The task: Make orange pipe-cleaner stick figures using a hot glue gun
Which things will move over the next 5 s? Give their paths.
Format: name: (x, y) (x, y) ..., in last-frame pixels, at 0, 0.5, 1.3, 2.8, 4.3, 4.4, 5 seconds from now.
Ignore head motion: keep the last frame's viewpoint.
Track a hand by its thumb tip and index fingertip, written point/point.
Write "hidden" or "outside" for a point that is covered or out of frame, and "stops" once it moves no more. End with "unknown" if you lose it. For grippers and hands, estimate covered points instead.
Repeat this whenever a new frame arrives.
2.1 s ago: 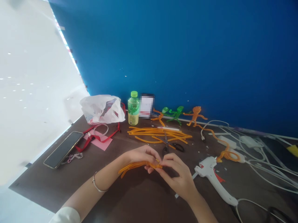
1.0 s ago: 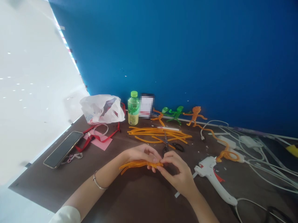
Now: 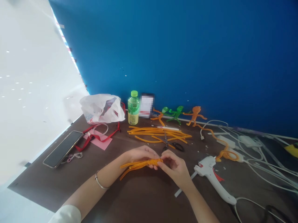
orange pipe-cleaner figure with coiled head: (144, 164) (147, 158) (147, 159) (146, 160) (150, 144) (154, 147) (148, 151)
left hand: (158, 157)/(160, 162) (156, 156)/(157, 163) (155, 155)/(157, 164) (156, 156)/(159, 164) (151, 142)/(153, 139) (155, 147)/(157, 143) (147, 145)/(142, 131)
right hand: (158, 161)/(161, 162) (163, 156)/(165, 156) (162, 159)/(163, 156) (161, 159)/(162, 156) (151, 157)/(152, 155) (153, 156)/(153, 156) (153, 159)/(152, 161)

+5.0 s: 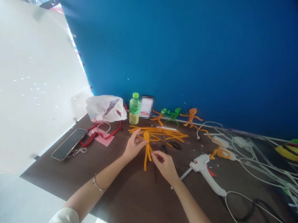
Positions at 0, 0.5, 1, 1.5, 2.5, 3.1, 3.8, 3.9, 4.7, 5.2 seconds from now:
orange pipe-cleaner figure with coiled head: (148, 147) (147, 149) (145, 146) (139, 141) (139, 139) (144, 139) (146, 142) (146, 142) (145, 140) (150, 141)
short orange pipe cleaner: (149, 138) (149, 138) (149, 138) (149, 138) (149, 138) (146, 139) (144, 140) (144, 141) (149, 143) (149, 145)
left hand: (147, 142)/(143, 130) (145, 145)/(143, 135) (146, 143)/(143, 138) (142, 139)/(143, 135) (143, 140)/(142, 140) (145, 142)/(149, 144) (143, 139)/(146, 150) (143, 138)/(146, 149) (145, 142)/(148, 139) (148, 148)/(151, 137)
right hand: (152, 154)/(151, 156) (154, 155)/(152, 156) (156, 153)/(154, 155) (163, 144)/(166, 143) (155, 132)/(154, 133) (150, 139)/(154, 139) (150, 145)/(149, 144) stops

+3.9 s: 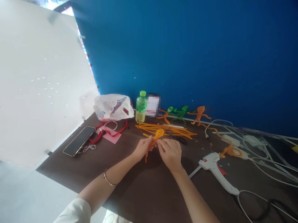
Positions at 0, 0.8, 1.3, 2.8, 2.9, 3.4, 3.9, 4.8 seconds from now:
orange pipe-cleaner figure with coiled head: (154, 140) (153, 138) (158, 139) (151, 137) (153, 138) (150, 136) (152, 136) (160, 144)
short orange pipe cleaner: (153, 138) (158, 141) (158, 142) (156, 143) (155, 143) (156, 142) hidden hidden
left hand: (151, 136)/(155, 147) (153, 139)/(156, 137) (156, 146)/(159, 135) (153, 140)/(153, 134) (154, 141)/(154, 135) (155, 144)/(156, 138) (155, 143)/(156, 143) (158, 144)/(158, 151)

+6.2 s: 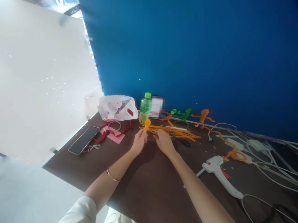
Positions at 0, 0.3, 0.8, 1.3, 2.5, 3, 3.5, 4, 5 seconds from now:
orange pipe-cleaner figure with coiled head: (146, 129) (147, 130) (151, 133) (151, 135) (150, 138) (172, 156) (159, 143) (154, 138) (158, 139)
long orange pipe cleaner: hidden (175, 135) (174, 136) (175, 137) (185, 145) (187, 131) (186, 129) (187, 161) (186, 163)
left hand: (147, 130)/(149, 132) (147, 131)/(148, 133) (151, 136)/(153, 131) (148, 131)/(148, 138) (150, 133)/(149, 137) (168, 153)/(166, 154) (157, 139)/(157, 142) (154, 137)/(154, 138) (158, 140)/(156, 141)
right hand: (155, 135)/(154, 134) (154, 133)/(155, 134) (157, 140)/(155, 136) (154, 139)/(152, 136) (159, 138)/(156, 138) (168, 144)/(170, 148) (161, 137)/(161, 142) (156, 140)/(155, 142) (159, 143)/(156, 142)

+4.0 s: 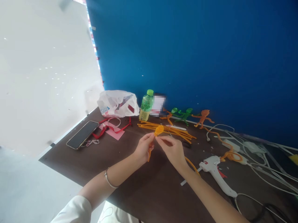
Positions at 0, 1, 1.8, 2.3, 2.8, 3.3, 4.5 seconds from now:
orange pipe-cleaner figure with coiled head: (156, 136) (159, 136) (158, 142) (159, 144) (162, 143) (164, 144) (166, 140)
long orange pipe cleaner: (187, 160) (186, 161) (191, 162) (187, 163) (187, 170) hidden hidden
left hand: (156, 135)/(155, 135) (159, 138)/(157, 139) (159, 140)/(159, 141) (161, 142)/(162, 142) (163, 143)/(163, 145) (163, 146)/(164, 150) (160, 140)/(161, 144)
right hand: (158, 138)/(156, 139) (160, 141)/(156, 140) (159, 141)/(159, 139) (161, 143)/(160, 141) (163, 143)/(160, 140) (164, 146)/(161, 144) (164, 144)/(164, 143)

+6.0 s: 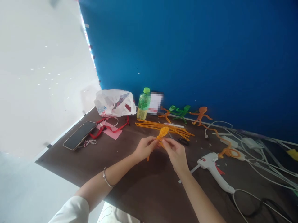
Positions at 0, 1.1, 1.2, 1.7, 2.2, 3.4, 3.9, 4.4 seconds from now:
long orange pipe cleaner: hidden hidden hidden hidden (175, 172) (178, 181) (176, 179) (174, 179)
left hand: (158, 140)/(160, 143) (157, 137)/(156, 145) (158, 138)/(156, 145) (158, 139)/(154, 147) (157, 138)/(152, 148) (157, 139)/(153, 148) (156, 138)/(151, 148) (155, 138)/(150, 147)
right hand: (162, 140)/(161, 140) (158, 142)/(156, 141) (158, 142)/(156, 141) (158, 142)/(158, 143) (158, 144)/(159, 144) (157, 140)/(158, 144) (156, 142)/(158, 143) (155, 141)/(156, 144)

